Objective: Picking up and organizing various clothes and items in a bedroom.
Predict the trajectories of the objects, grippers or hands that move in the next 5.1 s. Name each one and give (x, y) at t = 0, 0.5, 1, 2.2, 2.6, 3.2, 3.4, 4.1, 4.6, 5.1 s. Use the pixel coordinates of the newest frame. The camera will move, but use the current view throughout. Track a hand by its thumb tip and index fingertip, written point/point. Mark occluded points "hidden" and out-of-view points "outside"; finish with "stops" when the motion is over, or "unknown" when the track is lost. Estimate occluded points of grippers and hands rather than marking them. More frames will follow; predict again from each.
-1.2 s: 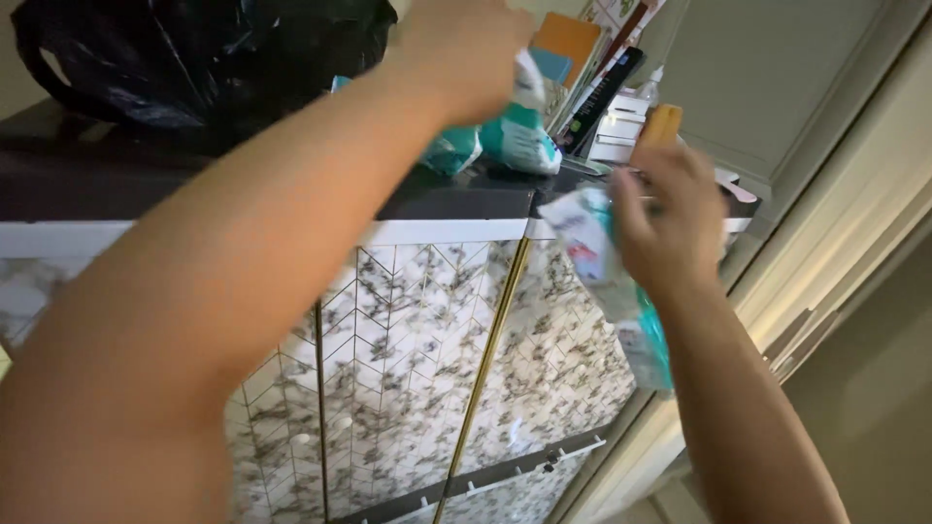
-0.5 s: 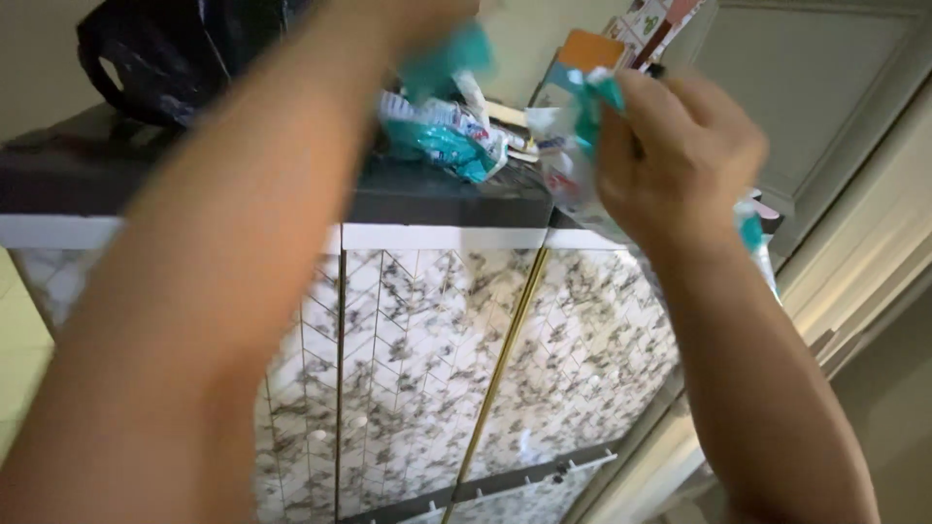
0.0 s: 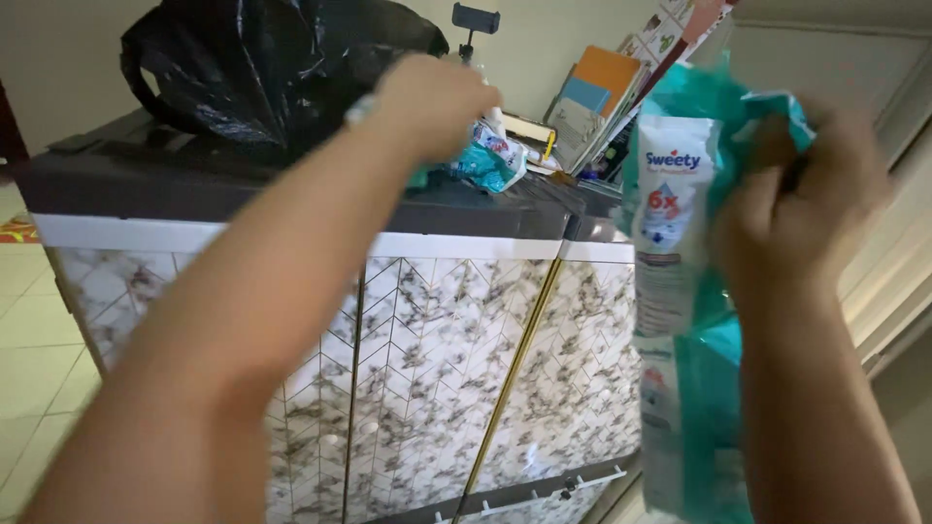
black plastic bag: (269, 70) (269, 70) (269, 70) (560, 102) (528, 192) (382, 515) outside outside outside outside
long teal and white Sweety diaper wrapper: (687, 284) (679, 293) (641, 209) (655, 302) (581, 410) outside outside outside (568, 516) (552, 518)
crumpled teal plastic wrappers: (473, 153) (449, 78) hidden (439, 167) (456, 434) outside outside outside outside outside
left hand: (446, 125)/(482, 103) (512, 68)/(489, 19) unknown
right hand: (787, 159)/(768, 148) (750, 165)/(742, 151) (750, 113)/(713, 121) (659, 209)/(701, 139) (563, 340)/(561, 322) outside/(438, 520) outside outside/(560, 489) (696, 468)/(711, 445) (696, 498)/(712, 474)

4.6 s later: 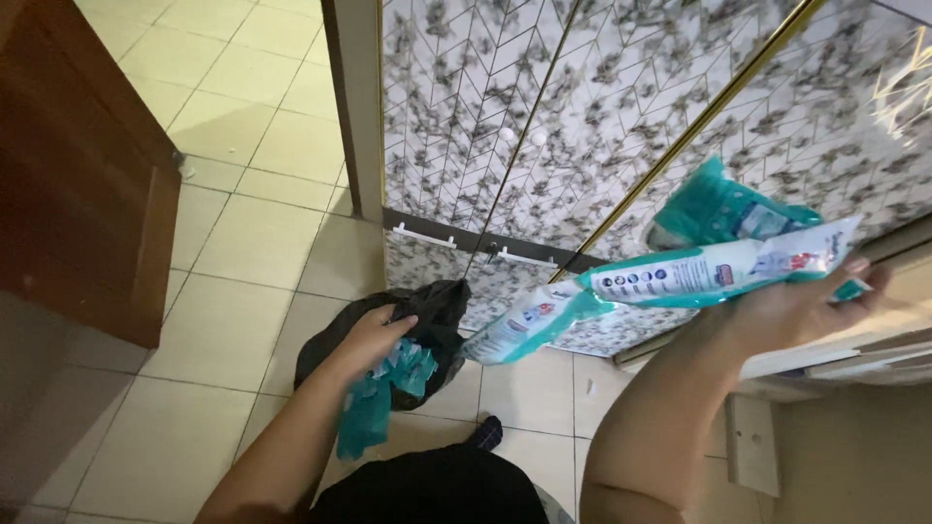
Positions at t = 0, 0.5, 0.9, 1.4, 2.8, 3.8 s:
black plastic bag: (400, 335) (415, 357) (380, 348) (397, 313) (416, 344) (261, 168)
long teal and white Sweety diaper wrapper: (684, 274) (672, 264) (500, 350) (479, 423) (438, 339) hidden
crumpled teal plastic wrappers: (379, 393) (365, 416) (395, 400) (409, 431) (319, 413) (221, 246)
left hand: (414, 318)/(412, 319) (401, 343)/(401, 347) (403, 316)/(418, 322) (458, 354)/(472, 350) (343, 331)/(343, 312) (214, 183)/(241, 171)
right hand: (852, 266)/(882, 262) (839, 278)/(865, 280) (597, 295)/(590, 284) (469, 348)/(457, 341) (483, 343)/(479, 330) (244, 204)/(236, 188)

